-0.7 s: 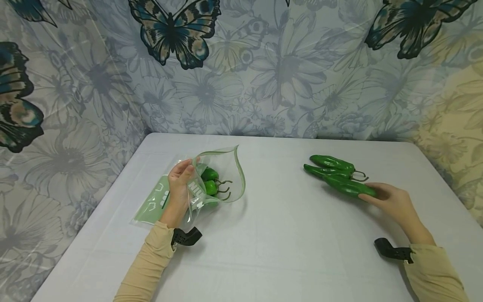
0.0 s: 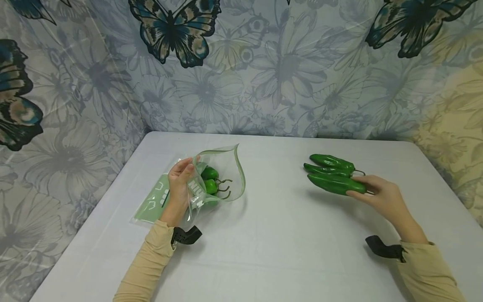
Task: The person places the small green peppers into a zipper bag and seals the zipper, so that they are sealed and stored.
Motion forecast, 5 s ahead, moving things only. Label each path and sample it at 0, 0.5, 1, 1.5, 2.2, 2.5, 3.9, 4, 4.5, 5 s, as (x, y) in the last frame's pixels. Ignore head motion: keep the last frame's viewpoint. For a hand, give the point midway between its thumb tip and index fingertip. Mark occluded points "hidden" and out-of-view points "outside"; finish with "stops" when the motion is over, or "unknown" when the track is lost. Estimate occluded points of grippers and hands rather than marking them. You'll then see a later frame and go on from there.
green pepper: (337, 184) (322, 182) (303, 178) (290, 177) (269, 176) (264, 175) (230, 170) (228, 171) (223, 173) (218, 173)
right hand: (357, 187) (342, 185) (324, 180) (312, 178) (291, 174) (285, 171) (252, 166) (250, 166) (241, 170) (235, 170)

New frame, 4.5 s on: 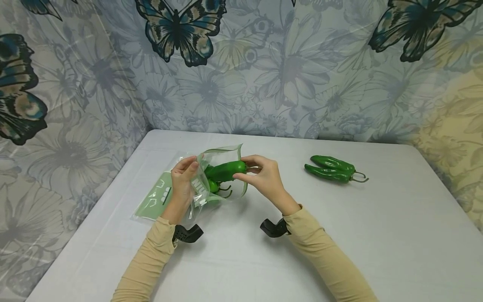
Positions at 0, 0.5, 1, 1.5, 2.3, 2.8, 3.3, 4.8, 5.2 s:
green pepper: (226, 171) (221, 171) (219, 171) (218, 170) stops
right hand: (244, 169) (237, 169) (235, 168) (231, 168) (225, 170) (230, 165) (252, 162) (333, 154) (346, 158)

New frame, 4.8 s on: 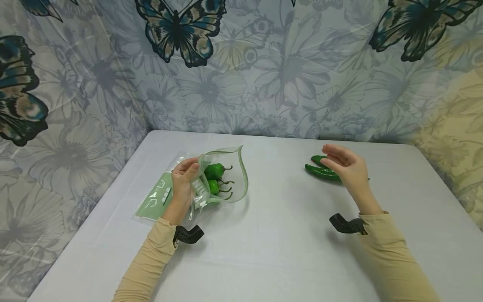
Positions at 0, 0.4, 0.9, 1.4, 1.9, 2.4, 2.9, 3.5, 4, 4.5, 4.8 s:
green pepper: (327, 174) (327, 174) (327, 174) (327, 174) (330, 176) (329, 179) (330, 178) (325, 175) (321, 178) (317, 177) (313, 177)
right hand: (333, 155) (346, 158) (350, 163) (353, 169) (351, 174) (351, 180) (351, 180) (347, 180) (343, 179) (342, 176) (338, 176)

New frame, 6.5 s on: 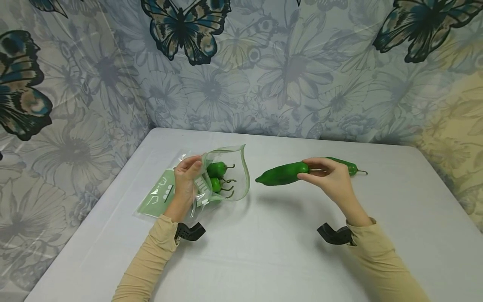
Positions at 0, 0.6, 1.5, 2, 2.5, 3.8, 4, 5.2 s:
green pepper: (283, 174) (265, 166) (233, 175) (227, 177) (224, 178) (219, 181) (218, 181) (216, 184)
right hand: (309, 169) (292, 163) (251, 171) (241, 174) (238, 177) (228, 181) (227, 182) (252, 178)

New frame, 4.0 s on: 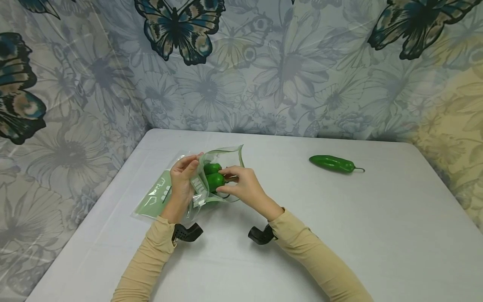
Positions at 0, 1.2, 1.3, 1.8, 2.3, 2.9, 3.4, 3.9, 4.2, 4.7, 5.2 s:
clear zipper bag with green print: (194, 185) (195, 184) (195, 184) (195, 184) (195, 184) (196, 184) (195, 184) (197, 184) (197, 184) (197, 184) (201, 193)
left hand: (202, 158) (203, 159) (203, 159) (203, 159) (203, 159) (204, 160) (204, 160) (207, 161) (210, 161) (211, 163) (216, 165)
right hand: (224, 182) (249, 177) (259, 174) (320, 155) (348, 151) (354, 157) (355, 164) stops

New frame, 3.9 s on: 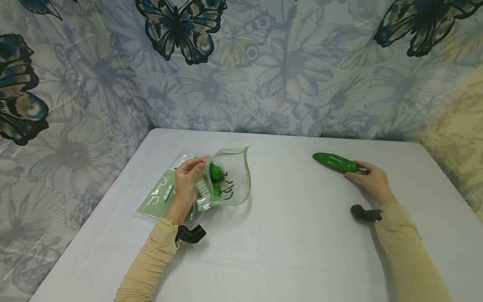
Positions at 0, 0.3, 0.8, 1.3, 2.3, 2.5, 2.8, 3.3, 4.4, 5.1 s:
clear zipper bag with green print: (198, 185) (198, 185) (198, 185) (202, 194) (204, 190) (204, 186) stops
green pepper: (336, 163) (336, 163) (336, 163) (332, 163) (333, 162) (330, 162) (325, 165) (326, 169) (318, 168) (294, 171)
left hand: (208, 162) (211, 162) (212, 163) (217, 166) (237, 188) (234, 182) (231, 177) (225, 174) stops
right hand: (359, 167) (359, 168) (359, 167) (359, 165) (358, 166) (353, 167) (346, 169) (341, 172) (333, 163) (315, 166)

